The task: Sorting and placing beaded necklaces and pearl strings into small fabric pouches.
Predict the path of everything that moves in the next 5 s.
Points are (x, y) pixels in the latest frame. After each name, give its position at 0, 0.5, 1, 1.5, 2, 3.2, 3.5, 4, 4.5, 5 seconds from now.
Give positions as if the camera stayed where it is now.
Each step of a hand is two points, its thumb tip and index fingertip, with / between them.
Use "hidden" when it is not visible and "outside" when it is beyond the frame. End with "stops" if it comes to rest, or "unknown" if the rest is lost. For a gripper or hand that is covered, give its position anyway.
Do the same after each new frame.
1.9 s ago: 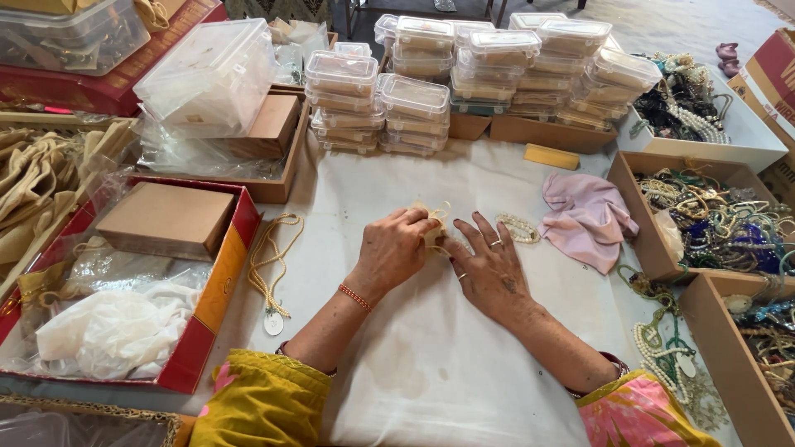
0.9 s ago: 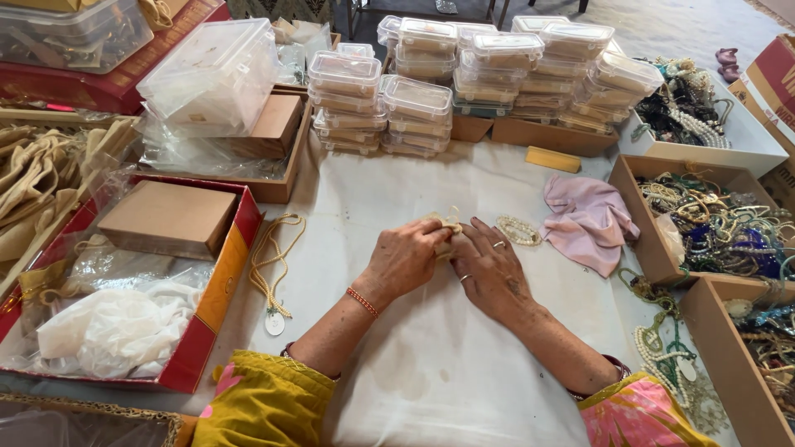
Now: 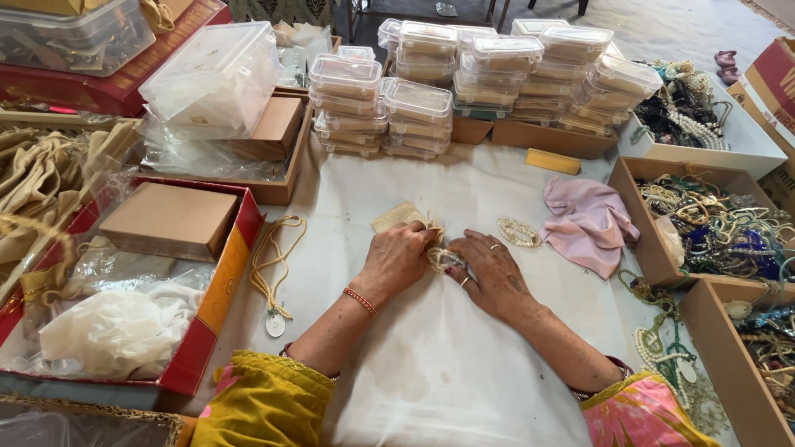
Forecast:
beige drawstring pouch: (405, 221) (403, 224) (404, 233) (406, 231) (413, 230) (412, 238) (412, 240) (413, 238) (425, 236) (446, 241)
white pearl string: (443, 258) (445, 256) (459, 239) (454, 246) (455, 261) (456, 267) (457, 265) hidden hidden hidden
left hand: (427, 249)/(432, 237) (429, 250)/(433, 241) (436, 253)/(433, 248) (434, 251)/(440, 227) (437, 251)/(446, 230) (451, 262)/(451, 237) (451, 265)/(453, 235) (443, 259)/(450, 229) (453, 263)/(467, 238) (443, 251)/(459, 224)
right hand: (450, 270)/(452, 248) (451, 267)/(450, 248) (465, 244)/(466, 230) (455, 256)/(462, 239) (453, 257)/(456, 261) (458, 251)/(453, 251) (461, 248)/(456, 249) (460, 257)/(454, 239) (465, 254)/(472, 243) (479, 250)/(472, 236)

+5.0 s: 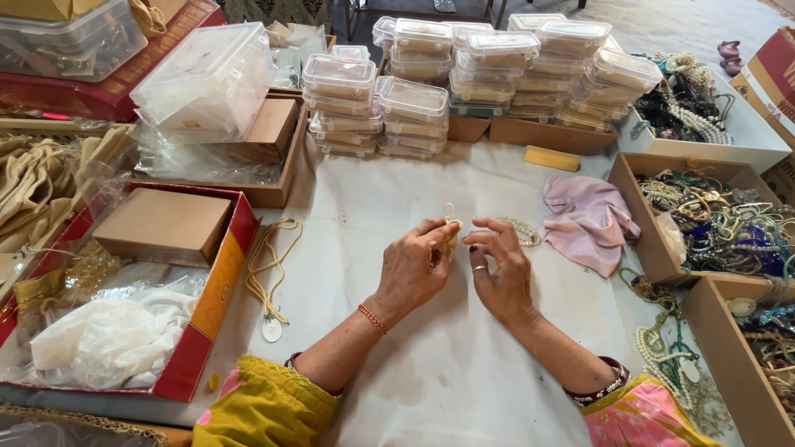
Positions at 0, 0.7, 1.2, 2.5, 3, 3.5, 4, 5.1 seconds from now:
beige drawstring pouch: (445, 242) (453, 244) (469, 241) (461, 245) (459, 246) (452, 242) (452, 250) (457, 249)
left hand: (442, 252)/(457, 225) (440, 254)/(460, 226) (459, 263)/(472, 228) (453, 237)/(455, 226) (371, 150)/(271, 112) (275, 75)/(142, 28) (447, 218)/(430, 177) (454, 229)/(460, 233)
right hand: (478, 251)/(471, 237) (472, 257)/(463, 239) (469, 263)/(458, 240) (478, 240)/(473, 240) (477, 237)/(469, 238) (469, 239)/(464, 241) (468, 244)/(465, 236) (478, 234)/(469, 231)

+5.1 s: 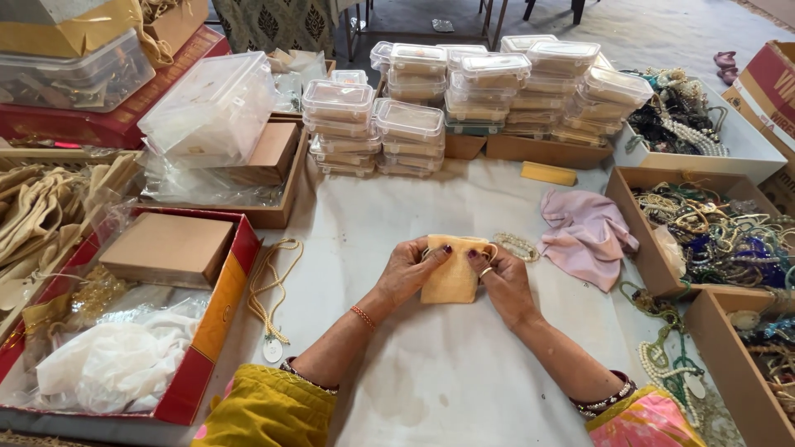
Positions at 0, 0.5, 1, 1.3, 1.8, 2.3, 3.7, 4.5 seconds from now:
beige drawstring pouch: (451, 269) (464, 266) (455, 268) (447, 262) (452, 270) (461, 271) (354, 208) (354, 213)
left hand: (447, 250)/(453, 253) (433, 238)/(437, 251) (452, 264)/(454, 267) (445, 255)/(449, 252) (449, 255)/(458, 257) (456, 267)/(458, 264) (380, 216)/(364, 191) (380, 230)/(354, 198)
right hand: (471, 254)/(463, 251) (489, 243)/(479, 247) (478, 249)/(468, 255) (500, 236)/(489, 244) (467, 260)/(460, 246) (477, 250)/(470, 260) (505, 246)/(507, 231) (516, 233)/(523, 207)

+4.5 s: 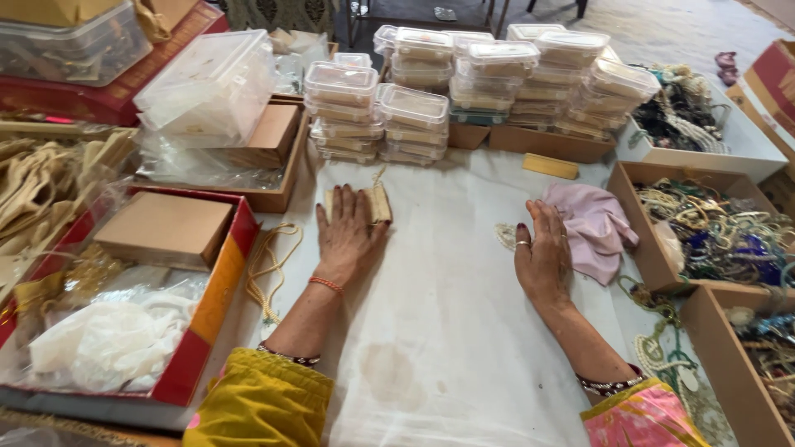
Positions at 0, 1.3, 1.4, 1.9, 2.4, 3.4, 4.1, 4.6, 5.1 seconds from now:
beige drawstring pouch: (359, 205) (353, 206) (353, 206) (353, 206) (353, 206) (357, 199) (330, 189) stops
beige drawstring pouch: hidden outside outside outside outside (432, 269) (432, 269) (432, 249) (420, 238)
left hand: (385, 223)/(359, 189) (299, 160)/(290, 128) (245, 146)/(231, 119) outside outside (376, 236)/(379, 220) (419, 225)/(424, 205) (429, 234)/(427, 227) (466, 259)/(446, 259)
right hand: (524, 230)/(531, 204) (488, 246)/(491, 224) (489, 245)/(491, 224) (487, 246)/(488, 226) (485, 246)/(489, 225) (485, 247)/(490, 228) (518, 224)/(515, 211) (523, 231)/(516, 219) (502, 244)/(502, 225)

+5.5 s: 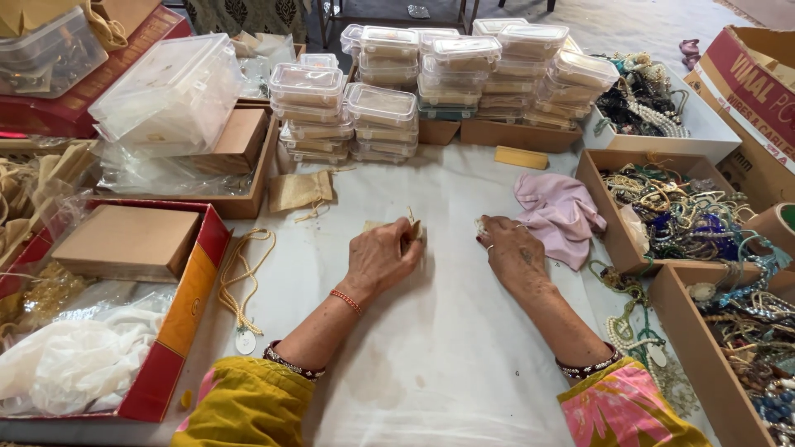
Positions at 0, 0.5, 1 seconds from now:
white pearl string: (482, 227) (488, 228) (497, 233)
left hand: (414, 243)/(408, 239) (417, 248)/(425, 237) (424, 252)/(429, 244)
right hand: (483, 238)/(482, 218) (489, 235)/(488, 225) (493, 238)/(498, 225)

